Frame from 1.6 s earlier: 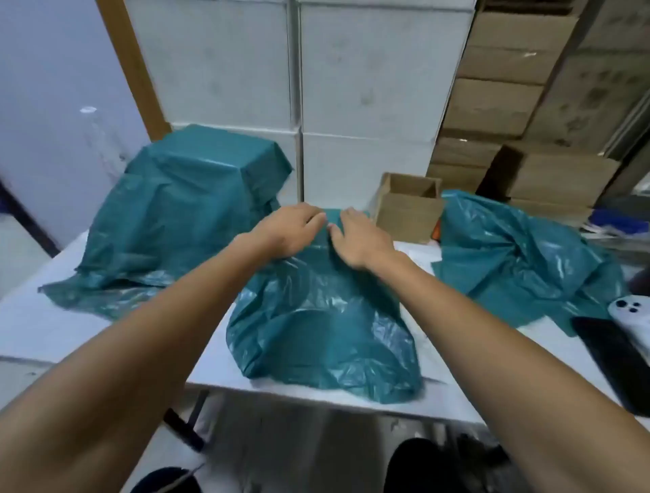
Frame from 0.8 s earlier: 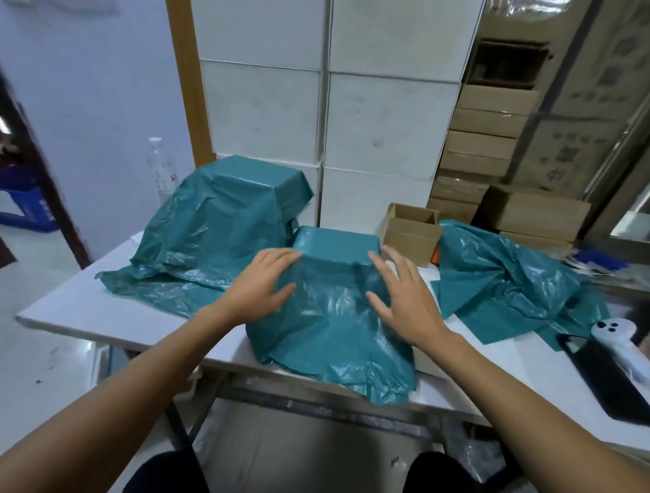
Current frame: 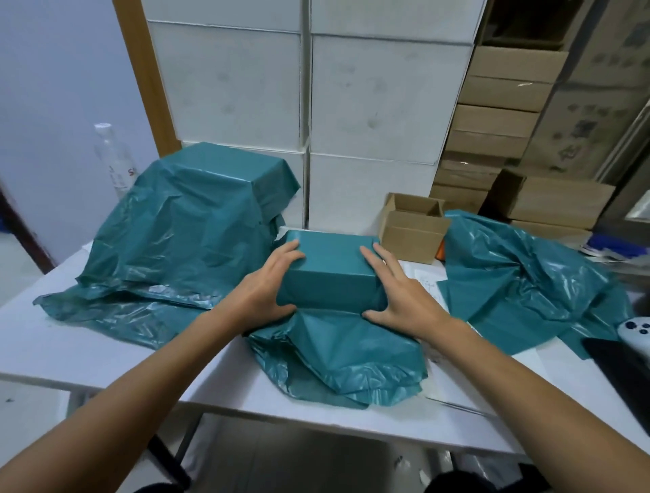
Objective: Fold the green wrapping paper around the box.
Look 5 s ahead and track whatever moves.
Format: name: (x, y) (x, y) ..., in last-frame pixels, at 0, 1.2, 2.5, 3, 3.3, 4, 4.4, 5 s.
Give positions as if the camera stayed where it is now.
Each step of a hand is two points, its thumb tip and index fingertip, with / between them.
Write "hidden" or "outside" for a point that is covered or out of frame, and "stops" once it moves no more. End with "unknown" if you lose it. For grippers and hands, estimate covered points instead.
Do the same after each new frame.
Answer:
box in green plastic wrapping: (331, 300) (336, 312) (338, 289) (338, 299) (344, 308) (338, 314) stops
left hand: (295, 309)/(303, 256) (274, 330)/(283, 322) (283, 240)/(287, 257) (282, 240)/(287, 232) (344, 267)/(350, 261) (341, 271)/(332, 257) (311, 260)/(324, 255) (305, 264)/(307, 268)
right hand: (363, 315)/(361, 247) (388, 379)/(381, 358) (392, 266)/(389, 268) (398, 269)/(404, 244) (400, 258)/(378, 252) (350, 258)/(356, 271) (370, 270)/(367, 264) (379, 272)/(367, 277)

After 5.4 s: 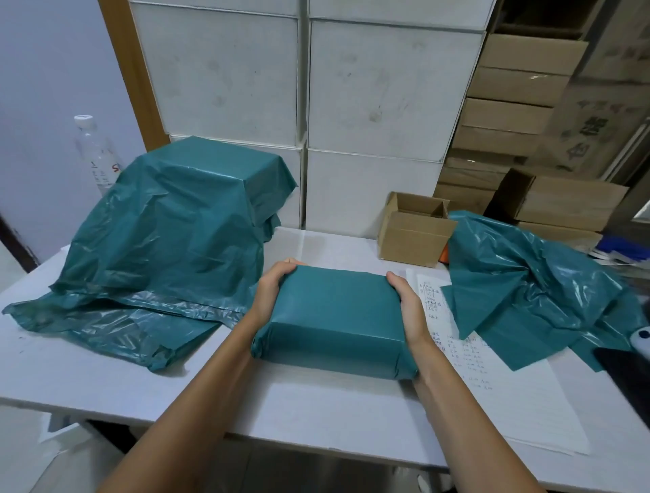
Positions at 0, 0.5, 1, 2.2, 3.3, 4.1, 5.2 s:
box in green plastic wrapping: (335, 321) (336, 318) (338, 331) (333, 327) (337, 327) (339, 336) (334, 331)
left hand: (297, 266)/(306, 272) (310, 255)/(328, 245) (337, 278)/(333, 276) (306, 271)/(302, 281) (301, 270)/(309, 285) (342, 296)/(335, 273) (312, 276)/(324, 262)
right hand: (384, 277)/(367, 286) (384, 255)/(376, 239) (352, 269)/(354, 279) (374, 279)/(365, 287) (379, 278)/(370, 285) (349, 291)/(354, 275) (376, 300)/(374, 269)

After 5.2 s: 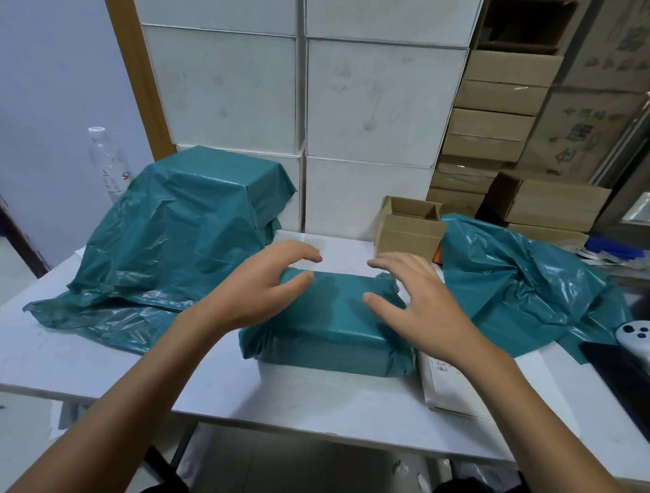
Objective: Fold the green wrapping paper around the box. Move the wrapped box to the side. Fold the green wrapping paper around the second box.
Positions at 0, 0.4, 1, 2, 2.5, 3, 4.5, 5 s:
box in green plastic wrapping: (330, 323) (330, 312) (330, 229) (326, 223) stops
box in green plastic wrapping: (193, 222) (193, 222) (193, 222) (207, 224) (217, 215) (304, 254) (335, 346) (334, 324)
left hand: (309, 273)/(320, 261) (280, 334)/(286, 309) (296, 235)/(296, 228) (159, 144)/(163, 171) (171, 143)/(181, 161) (262, 166)/(271, 183) (272, 370)/(251, 321) (310, 335)/(305, 276)
right hand: (368, 294)/(367, 266) (382, 340)/(380, 325) (364, 242)/(360, 241) (257, 181)/(256, 192) (279, 176)/(267, 190) (379, 202)/(355, 209) (414, 329)/(417, 314) (357, 333)/(390, 265)

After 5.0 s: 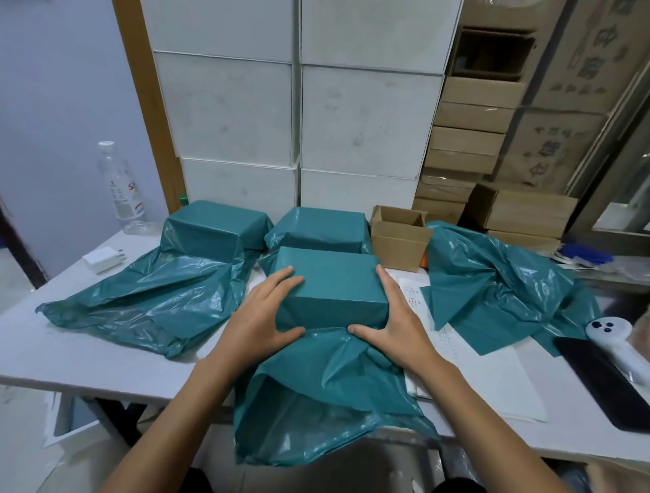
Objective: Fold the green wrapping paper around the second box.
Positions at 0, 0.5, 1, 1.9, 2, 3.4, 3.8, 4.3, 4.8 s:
box in green plastic wrapping: (327, 320) (325, 322) (319, 313) (314, 320) (314, 320) (316, 306) (326, 281) (322, 281) (318, 298)
left hand: (305, 330)/(300, 276) (293, 331)/(287, 278) (292, 327)/(281, 276) (259, 311)/(251, 265) (215, 320)/(241, 284) (251, 293)/(265, 289) (251, 254)/(265, 262) (260, 244)/(259, 266) (262, 258)/(243, 271)
right hand: (348, 328)/(378, 266) (361, 354)/(375, 278) (345, 331)/(378, 266) (377, 311)/(388, 262) (414, 325)/(401, 294) (375, 345)/(376, 343) (397, 276)/(394, 283) (388, 261)/(387, 278) (386, 273)/(388, 289)

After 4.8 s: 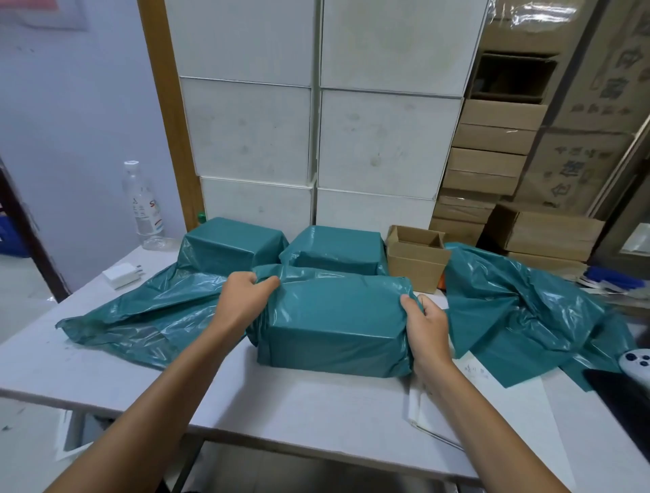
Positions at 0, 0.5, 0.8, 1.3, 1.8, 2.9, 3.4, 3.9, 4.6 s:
box in green plastic wrapping: (333, 321) (330, 336) (328, 339) (326, 343) (327, 344) (329, 349) (328, 352) (324, 346) (323, 349)
left hand: (278, 279)/(259, 292) (267, 289)/(273, 290) (269, 288)/(267, 294) (271, 299)/(283, 294) (286, 299)/(296, 301) (313, 292)/(322, 276) (328, 306)/(317, 290) (286, 307)/(294, 290) (282, 307)/(291, 295)
right hand: (405, 296)/(406, 314) (406, 318)/(409, 293) (394, 323)/(400, 301) (396, 316)/(380, 312) (376, 304)/(358, 309) (366, 295)/(360, 279) (344, 301)/(347, 301) (377, 309)/(362, 312) (377, 308)/(362, 311)

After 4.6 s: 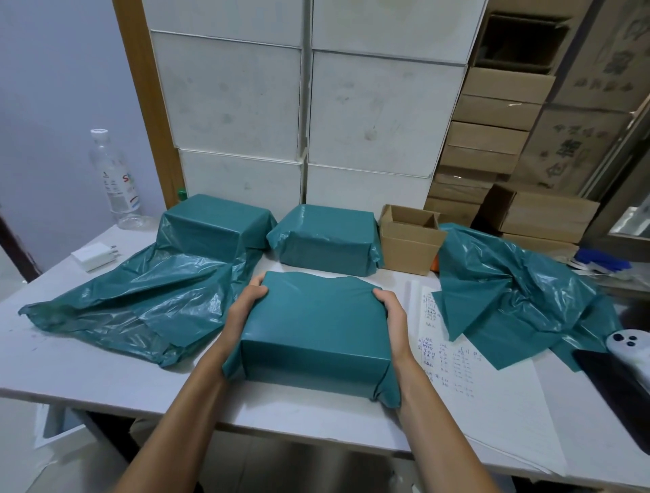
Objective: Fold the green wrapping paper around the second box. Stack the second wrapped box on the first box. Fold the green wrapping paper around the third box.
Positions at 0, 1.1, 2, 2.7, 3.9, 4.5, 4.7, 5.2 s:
box in green plastic wrapping: (315, 333) (317, 335) (327, 196) (329, 201) stops
box in green plastic wrapping: (183, 269) (183, 269) (183, 269) (183, 269) (200, 265) (191, 274) (189, 292) (250, 330)
left hand: (271, 290)/(280, 277) (239, 313)/(252, 291) (273, 171)/(294, 168) (288, 175)/(288, 169) (170, 208)/(179, 217) (149, 212)/(161, 213) (144, 228)/(155, 224) (204, 273)/(213, 265)
right hand: (371, 291)/(355, 295) (408, 321)/(400, 302) (373, 186)/(377, 176) (379, 182)/(394, 175) (226, 241)/(254, 223) (221, 253)/(250, 229) (220, 272)/(244, 245) (285, 314)/(301, 278)

